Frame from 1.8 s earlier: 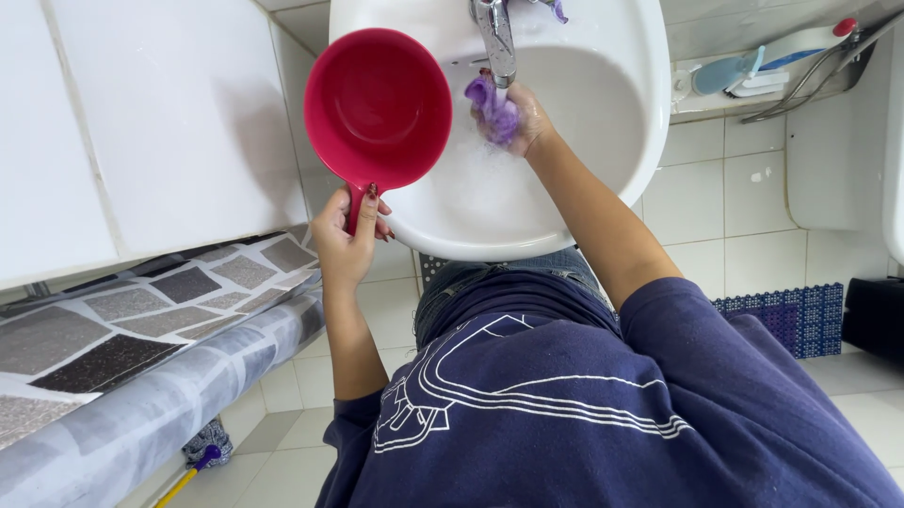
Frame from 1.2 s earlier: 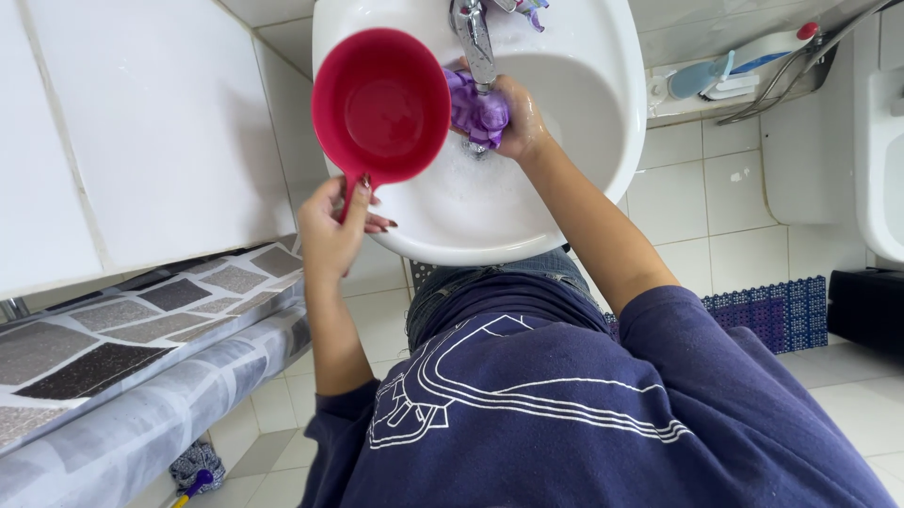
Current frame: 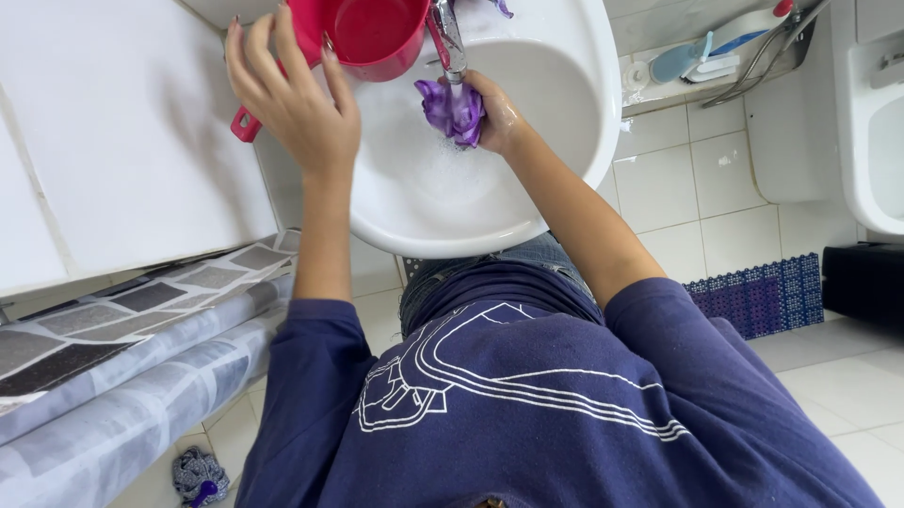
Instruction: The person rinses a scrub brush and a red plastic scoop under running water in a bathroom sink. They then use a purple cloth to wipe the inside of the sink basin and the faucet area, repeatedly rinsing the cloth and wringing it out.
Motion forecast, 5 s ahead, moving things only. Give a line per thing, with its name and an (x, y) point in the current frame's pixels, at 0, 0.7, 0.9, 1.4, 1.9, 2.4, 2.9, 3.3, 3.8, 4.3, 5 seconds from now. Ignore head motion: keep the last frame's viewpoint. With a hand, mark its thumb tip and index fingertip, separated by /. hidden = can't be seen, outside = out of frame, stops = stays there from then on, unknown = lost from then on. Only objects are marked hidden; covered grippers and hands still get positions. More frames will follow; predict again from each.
purple cloth: (452, 109) (445, 140) (453, 145) (466, 114) (470, 120) (475, 109) (464, 131) (464, 116) (477, 119) (460, 109) (461, 127)
left hand: (331, 54)/(293, 20) (408, 87)/(469, 99) (418, 95)/(467, 100) (459, 81)/(470, 83) (474, 89)/(483, 99) (466, 81)/(477, 82) (440, 102)/(447, 95) (442, 100)/(465, 107) (449, 86)/(464, 92) (418, 78)/(427, 110) (428, 93)/(455, 100)
right hand: (463, 70)/(440, 79) (425, 94)/(424, 113) (440, 112)/(442, 103) (478, 86)/(478, 77) (502, 98)/(491, 104) (490, 92)/(481, 90) (456, 88)/(468, 87) (436, 107)/(456, 97) (476, 86)/(474, 103) (519, 43)/(490, 62) (481, 96)/(469, 93)

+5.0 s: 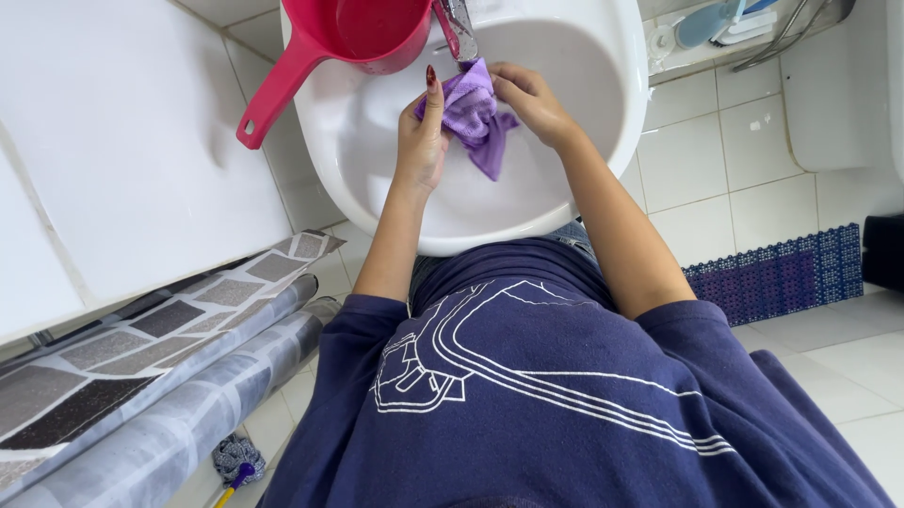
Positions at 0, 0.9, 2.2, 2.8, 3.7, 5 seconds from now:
chrome faucet handle: (452, 11) (452, 11) (452, 11) (452, 11) (452, 11) outside
left hand: (436, 83)/(464, 88) (477, 112)/(449, 67) (463, 126)/(427, 91) (441, 62)/(470, 69) (537, 167)/(507, 156) (410, 132)/(426, 172)
right hand: (491, 82)/(478, 79) (508, 38)/(507, 54) (492, 53)/(472, 60) (473, 74)/(484, 55) (447, 77)/(458, 100) outside

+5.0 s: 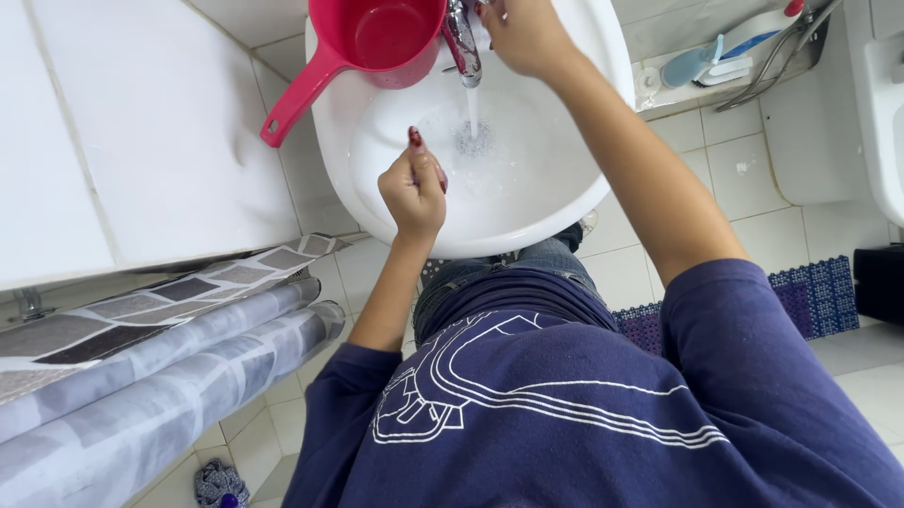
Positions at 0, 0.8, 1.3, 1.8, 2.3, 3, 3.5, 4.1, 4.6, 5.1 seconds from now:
purple cloth: hidden (464, 179) (511, 189) (508, 171) (506, 154) (588, 180) (578, 146) (551, 56) (535, 35) (496, 38)
left hand: (427, 144)/(439, 183) (389, 148)/(418, 164) (564, 236)/(559, 213) (548, 190)/(528, 185) (533, 209)/(525, 201) (553, 217)/(546, 180) (533, 191)/(520, 149) (499, 39)/outside outside outside
right hand: (488, 6)/(487, 6) (486, 149)/(463, 152) (481, 126)/(512, 173) (415, 165)/(455, 175) (494, 128)/(478, 157) (642, 161)/(652, 145) (569, 142)/(635, 100) (516, 89)/(547, 5) (490, 81)/outside (515, 94)/(472, 69)

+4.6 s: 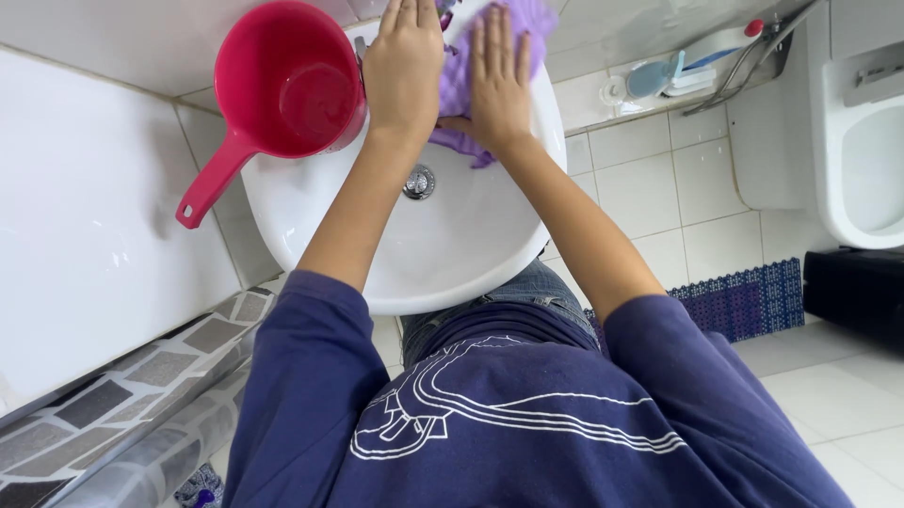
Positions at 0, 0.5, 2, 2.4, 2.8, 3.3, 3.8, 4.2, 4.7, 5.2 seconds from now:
purple cloth: (487, 78) (444, 83) (512, 108) (526, 203) (498, 199) (533, 166) (542, 204) (519, 56) (530, 226) (489, 119)
purple and white detergent packet: (442, 17) (409, 24) outside (421, 38) (388, 33) (405, 67) (405, 67) (405, 67) (405, 67) hidden
left hand: (419, 31)/outside outside/(361, 11) (416, 24)/outside (439, 58)/(456, 18) (423, 62)/(430, 23) (421, 98)/(441, 26) (429, 219)/(447, 192) (396, 240)/(398, 212) (349, 251)/(348, 224) (368, 270)/(369, 244)
right hand: (442, 122)/(491, 22) (468, 139)/(420, 117) (496, 157)/(473, 133) (509, 239)/(497, 228) (476, 250)/(470, 206) (523, 209)/(507, 181) (527, 241)/(564, 200) (540, 57)/(541, 50) (518, 245)/(568, 220) (502, 121)/(511, 107)

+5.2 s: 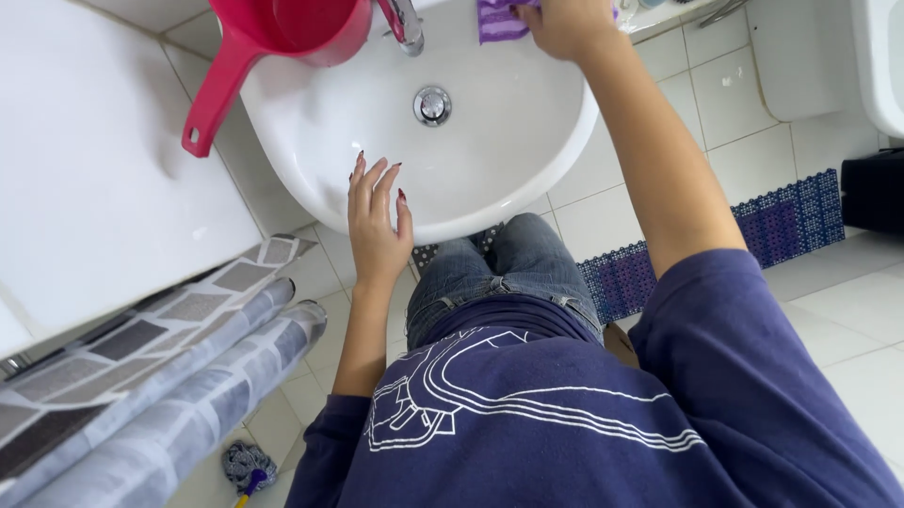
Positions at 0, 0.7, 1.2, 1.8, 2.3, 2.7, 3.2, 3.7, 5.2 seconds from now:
red plastic scoop: (282, 28) (282, 28) (282, 28) (293, 62) (285, 40) (173, 72) (145, 126) (192, 116) (274, 39)
purple cloth: (506, 18) (422, 232) (495, 126) (419, 208) (424, 118) (515, 141) (313, 111) (346, 41) (430, 154)
left hand: (398, 200)/(396, 169) (398, 300)/(377, 274) (352, 304)/(345, 282) (254, 107)/(180, 71) (254, 103)/(237, 121) (191, 186)/(191, 224) (197, 267)/(193, 278) (207, 248)/(198, 258) (239, 111)/(179, 88)
right hand: (522, 16)/(529, 1) (400, 262)/(391, 215) (470, 176)/(472, 121) (415, 233)/(409, 211) (406, 166)/(381, 143) (486, 191)/(472, 159) (273, 171)/(248, 134) (356, 69)/(331, 21) (396, 200)/(407, 139)

